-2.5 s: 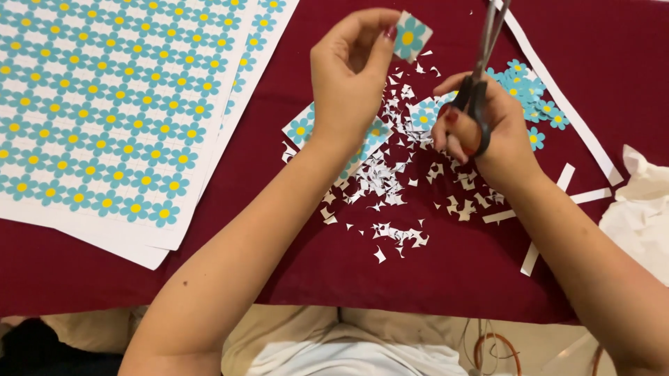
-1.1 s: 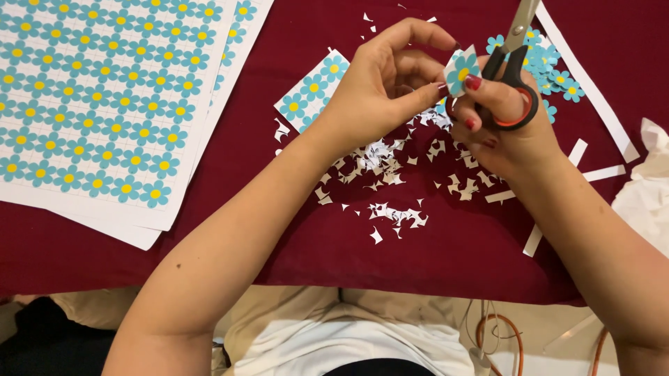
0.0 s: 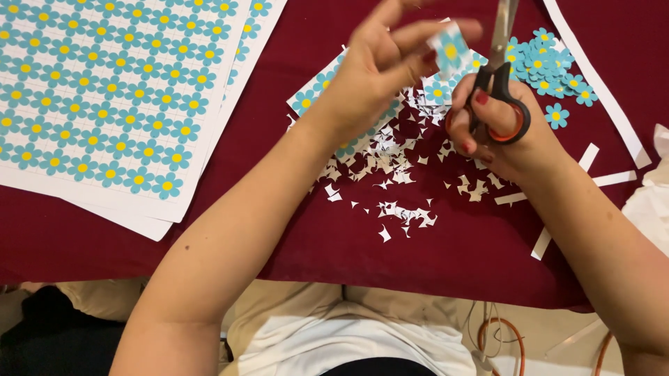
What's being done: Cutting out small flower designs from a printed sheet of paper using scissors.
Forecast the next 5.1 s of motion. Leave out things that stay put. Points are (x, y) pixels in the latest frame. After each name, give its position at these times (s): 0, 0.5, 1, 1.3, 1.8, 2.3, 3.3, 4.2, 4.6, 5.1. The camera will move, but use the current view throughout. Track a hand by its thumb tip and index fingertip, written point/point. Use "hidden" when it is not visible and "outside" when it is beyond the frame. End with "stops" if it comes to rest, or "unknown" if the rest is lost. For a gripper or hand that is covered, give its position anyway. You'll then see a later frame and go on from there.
black and orange scissors: (497, 61) (449, 112) (447, 113) (446, 113) (449, 113) (450, 113) (456, 112) stops
small paper square with one blue flower: (450, 51) (425, 31) (443, 65) (441, 66) (446, 65) (446, 64) (447, 56) (448, 54) (448, 53) (424, 17)
left hand: (441, 59)/(443, 7) (404, 33)/outside (433, 60)/(460, 19) (431, 59)/(459, 47) (436, 69)/(461, 47) (434, 72)/(455, 32) (435, 71)/(439, 14) (436, 71)/(432, 16) (436, 73)/(443, 3) (417, 41)/outside
right hand: (474, 93)/(458, 108) (475, 159)/(434, 165) (465, 161)/(436, 164) (463, 161)/(439, 165) (471, 163)/(446, 164) (467, 167)/(447, 163) (472, 166)/(451, 164) (473, 167)/(455, 162) (471, 168)/(454, 162) (467, 169)/(444, 161)

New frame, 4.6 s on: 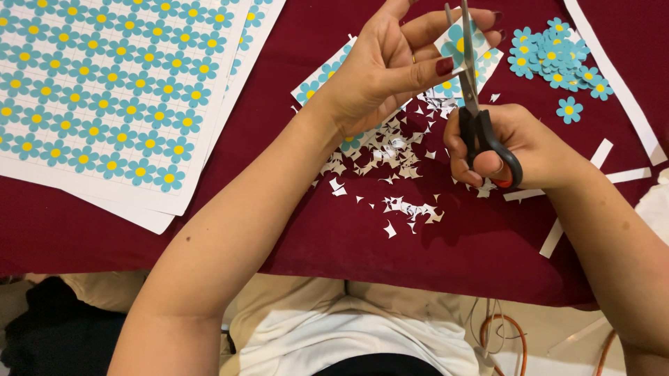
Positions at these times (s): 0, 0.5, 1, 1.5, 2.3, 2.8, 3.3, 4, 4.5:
black and orange scissors: (471, 106) (472, 107) (548, 43) (548, 40) (481, 82) stops
small paper square with one blue flower: (462, 45) (438, 7) (467, 73) (470, 84) (465, 47) (466, 49) (466, 48) (462, 48) (456, 48)
left hand: (449, 66)/outside (430, 33)/outside (464, 97)/(476, 12) (468, 86)/(462, 24) (453, 52)/(444, 27) (456, 54)/(443, 32) (457, 53)/(444, 26) (452, 51)/(443, 15) (450, 47)/(430, 49)
right hand: (484, 166)/(464, 159) (479, 168)/(454, 159) (486, 77)/(485, 74) (483, 68)/(488, 79) (471, 124)/(457, 129) (471, 123)/(460, 131) (468, 124)/(462, 132) (469, 128)/(470, 135) (462, 129)/(478, 144)

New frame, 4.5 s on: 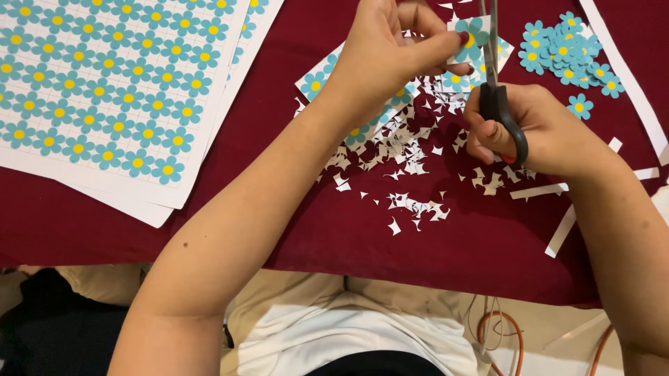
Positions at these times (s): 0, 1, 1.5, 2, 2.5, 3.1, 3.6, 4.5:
black and orange scissors: (492, 79) (491, 80) (490, 80) (490, 78) (557, 34) (515, 59) (487, 81) (487, 79)
small paper square with one blue flower: (469, 39) (469, 42) (468, 38) (467, 37) (479, 63) (470, 21) (474, 29) (475, 31)
left hand: (464, 37)/(443, 39) (462, 42)/(447, 49) (459, 39)/(451, 51) (461, 37)/(448, 50) (484, 52)/(492, 36) (459, 16)/(442, 42) (462, 28)/(440, 53) (465, 32)/(439, 53)
right hand: (471, 124)/(487, 140) (478, 123)/(486, 139) (469, 122)/(487, 139) (464, 123)/(480, 137) (493, 69)/(499, 73) (524, 84)/(480, 111) (482, 117)/(465, 130) (472, 116)/(468, 128)

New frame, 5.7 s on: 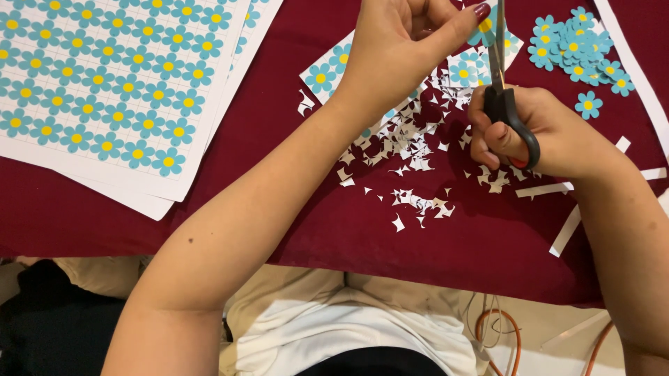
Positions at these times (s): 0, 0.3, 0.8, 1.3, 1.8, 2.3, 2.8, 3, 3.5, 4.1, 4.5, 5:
black and orange scissors: (498, 84) (496, 85) (495, 87) (494, 88) (580, 30) (582, 28) (506, 94) (502, 102) (496, 106) stops
small paper square with one blue flower: (485, 24) (484, 25) (485, 25) (483, 20) (494, 63) (513, 60) outside (491, 23) (502, 41) (504, 47) (505, 53) (504, 58)
left hand: (480, 10)/(466, 36) (481, 9)/(460, 28) (476, 8)/(464, 17) outside/(429, 29) (497, 45)/(479, 31) (509, 66)/(520, 8) outside (477, 20)/(497, 7) (486, 40)/(513, 5) (492, 49)/(516, 8) (495, 56)/(525, 28) (500, 59)/(523, 36)
right hand: (487, 128)/(488, 137) (481, 128)/(490, 141) (478, 133)/(492, 143) (485, 135)/(480, 141) (516, 71)/(514, 76) (516, 70)/(492, 46) (532, 143)/(488, 158) (521, 159)/(489, 163) (514, 160)/(484, 159) (515, 165)/(485, 162) (508, 166)/(486, 162) (499, 168)/(488, 161)

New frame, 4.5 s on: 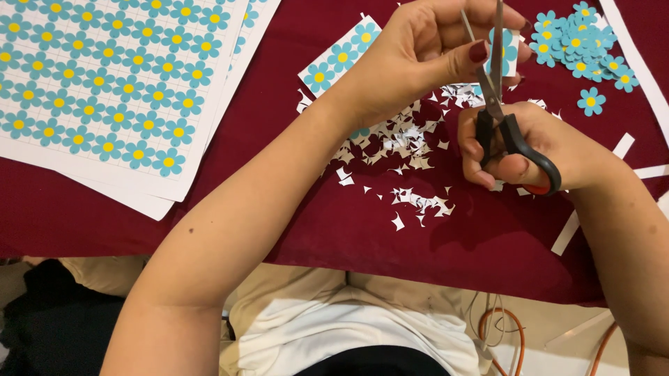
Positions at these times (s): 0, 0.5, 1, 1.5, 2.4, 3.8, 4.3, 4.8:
black and orange scissors: (493, 109) (494, 110) (493, 111) (493, 111) (494, 108) (496, 104) (504, 104) (605, 27)
small paper square with one blue flower: (501, 52) (500, 58) (499, 58) (499, 54) (497, 38) (494, 32) (472, 2) (500, 57)
left hand: (490, 56)/(520, 26) (495, 58)/(519, 35) (494, 60)/(519, 34) (493, 60)/(514, 34) (492, 62)/outside (492, 66)/outside (473, 23)/outside (506, 90)/(505, 19)
right hand: (505, 166)/(484, 162) (496, 168)/(486, 161) (495, 171)/(490, 161) (494, 171)/(492, 163) (494, 167)/(493, 161) (492, 165)/(495, 158) (492, 162)/(482, 155) (516, 66)/(514, 71)

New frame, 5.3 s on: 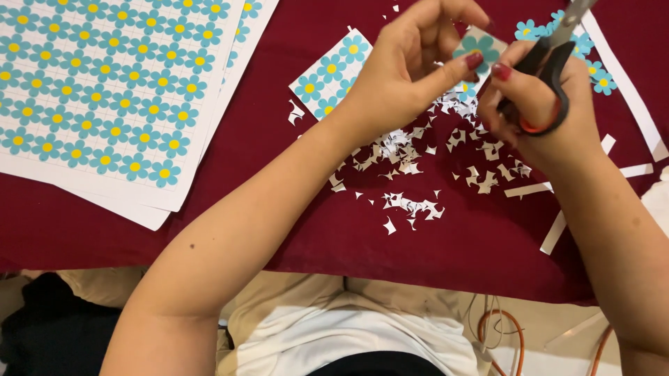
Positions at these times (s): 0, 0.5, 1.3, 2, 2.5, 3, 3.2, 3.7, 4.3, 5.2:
black and orange scissors: (561, 34) (484, 86) (480, 85) (480, 85) (480, 85) (481, 84) (483, 83) (483, 83) (478, 85) (477, 85)
small paper square with one blue flower: (479, 53) (467, 25) stops
left hand: (480, 61)/(484, 21) (463, 36)/outside (467, 40)/outside (466, 40)/(453, 4) (466, 38)/(451, 8) (464, 39)/(442, 36) (463, 30)/(454, 31) (461, 28)/(453, 52) (460, 23)/(457, 16) (459, 25)/(460, 18)
right hand: (496, 72)/(498, 82) (463, 128)/(463, 136) (452, 123)/(468, 138) (456, 124)/(468, 136) (451, 122)/(468, 138) (453, 122)/(474, 138) (456, 122)/(474, 137) (456, 122)/(472, 134) (451, 125)/(471, 136) (448, 127)/(475, 140)

